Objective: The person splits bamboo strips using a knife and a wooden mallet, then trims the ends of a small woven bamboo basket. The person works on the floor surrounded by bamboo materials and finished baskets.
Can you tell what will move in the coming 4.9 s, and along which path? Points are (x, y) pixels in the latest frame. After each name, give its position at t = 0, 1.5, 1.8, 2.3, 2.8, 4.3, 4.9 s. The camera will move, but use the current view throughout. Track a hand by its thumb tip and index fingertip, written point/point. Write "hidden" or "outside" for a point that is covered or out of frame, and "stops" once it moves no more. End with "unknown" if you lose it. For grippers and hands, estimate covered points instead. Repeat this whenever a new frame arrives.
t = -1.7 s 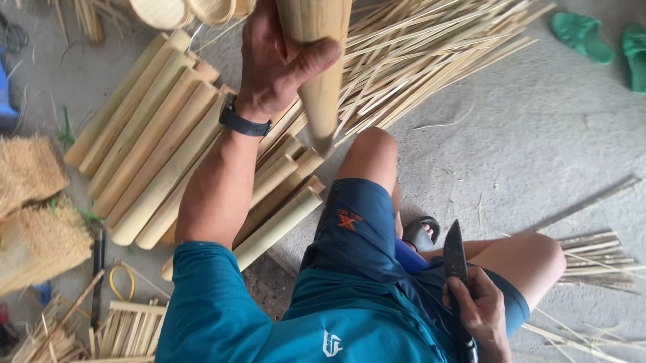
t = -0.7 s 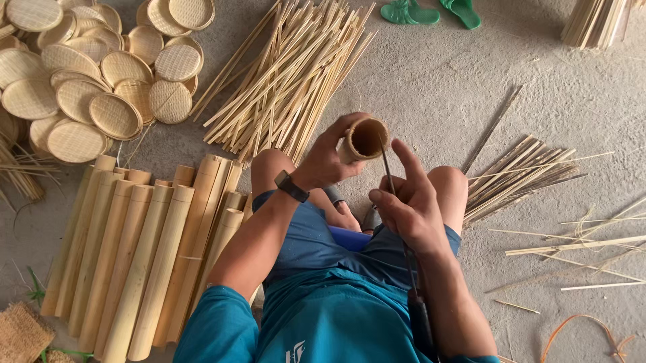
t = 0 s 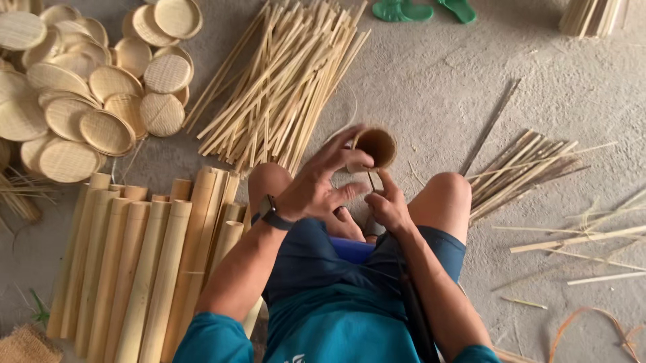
hollow bamboo tube: (371, 150) (357, 152) (359, 159) (356, 151) (356, 154) (343, 154) (350, 153)
long knife with black handle: (396, 247) (386, 238) (390, 242) (387, 238) (384, 239) (379, 239) (379, 240)
left hand: (365, 188)/(366, 160) (357, 175)/(359, 163) (359, 181)/(355, 171) (356, 175)/(353, 165) (359, 178)/(356, 168) (346, 176)/(340, 166) (351, 180)/(349, 168)
right hand: (368, 197)/(373, 167) (360, 199)/(388, 140) (365, 212)/(389, 152) (362, 205)/(384, 144) (358, 205)/(385, 142) (353, 196)/(360, 141) (353, 208)/(383, 144)

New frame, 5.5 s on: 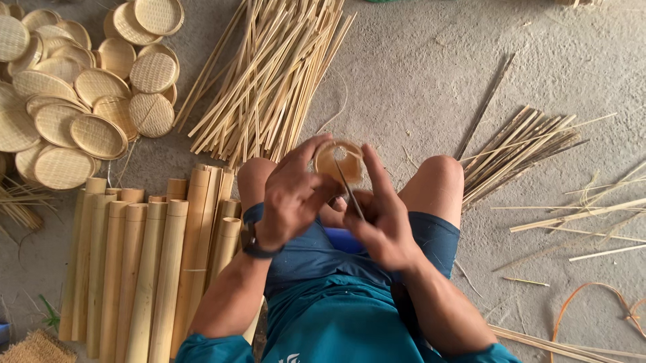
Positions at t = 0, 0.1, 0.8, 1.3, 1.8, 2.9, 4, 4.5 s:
long knife with black handle: (378, 247) (372, 238) (379, 246) (383, 260) (382, 248) (385, 245) (380, 251) (377, 249)
right hand: (352, 219)/(369, 152) (344, 199)/(355, 143) (349, 210)/(374, 150) (358, 231)/(374, 161) (355, 213)/(370, 153) (353, 212)/(368, 156) (354, 208)/(359, 158) (351, 215)/(375, 151)

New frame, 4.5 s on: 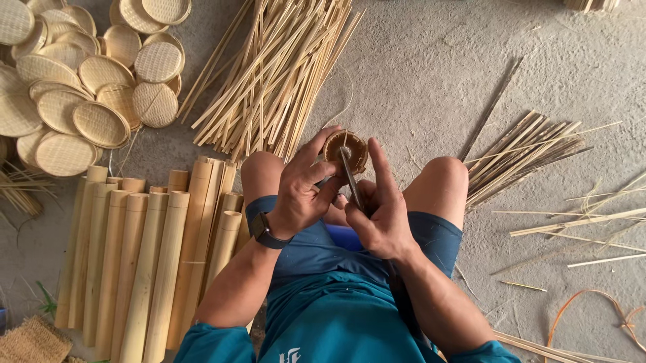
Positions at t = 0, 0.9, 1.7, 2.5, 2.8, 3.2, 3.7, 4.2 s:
hollow bamboo tube: (345, 152) (340, 155) (342, 154) (340, 153) (341, 158) (333, 144) (338, 153) (335, 161)
left hand: (344, 179)/(344, 169) (342, 180)/(341, 170) (343, 182)/(340, 174) (340, 178)/(339, 167) (342, 182)/(338, 172) (333, 171)/(329, 165) (342, 180)/(340, 167) (335, 186)/(336, 176)
right hand: (352, 207)/(378, 143) (356, 203)/(370, 152) (351, 209)/(368, 149) (348, 208)/(375, 144) (347, 213)/(372, 147) (348, 187)/(356, 137) (343, 207)/(371, 144) (352, 219)/(366, 156)

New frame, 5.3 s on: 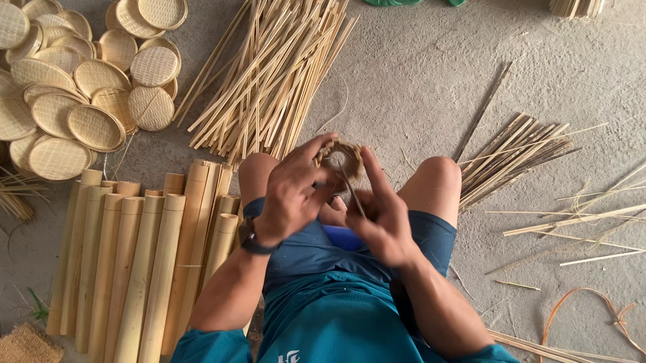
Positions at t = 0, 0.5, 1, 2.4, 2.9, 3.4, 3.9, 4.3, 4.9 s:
hollow bamboo tube: (339, 160) (336, 153) (340, 159) (341, 157) (335, 143) (340, 153) (341, 158) (336, 149) (346, 159)
long knife with black handle: (380, 250) (379, 246) (374, 244) (374, 244) (372, 235) (374, 240) (379, 249) (374, 238) (376, 245)
left hand: (342, 185)/(336, 177) (340, 179)/(332, 167) (343, 183)/(342, 171) (341, 181)/(343, 166) (334, 171)/(328, 163) (338, 178)/(339, 164) (341, 184)/(338, 175) (336, 180)/(331, 173) (347, 180)/(340, 169)
right hand: (351, 217)/(370, 153) (351, 208)/(369, 149) (346, 208)/(367, 148) (350, 210)/(370, 148) (346, 188)/(355, 134) (346, 205)/(371, 143) (350, 214)/(371, 148) (342, 197)/(357, 146) (355, 210)/(375, 148)

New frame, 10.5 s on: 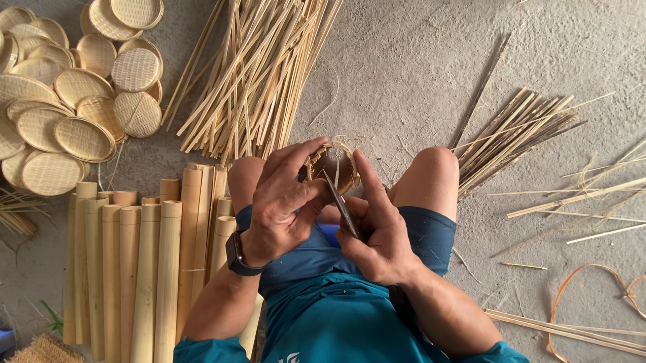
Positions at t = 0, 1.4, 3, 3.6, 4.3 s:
hollow bamboo tube: (330, 168) (144, 146) (210, 134) (338, 132) (348, 155)
long knife with black handle: (371, 260) (377, 288) stops
left hand: (334, 193)/(336, 181) outside (86, 157)/(77, 125) (352, 148)/(326, 118) (364, 183)/(347, 162)
right hand: (347, 235)/(365, 154) (302, 264)/(302, 228) (626, 302)/(607, 292) (342, 180)/(352, 154) (348, 175)/(356, 163)

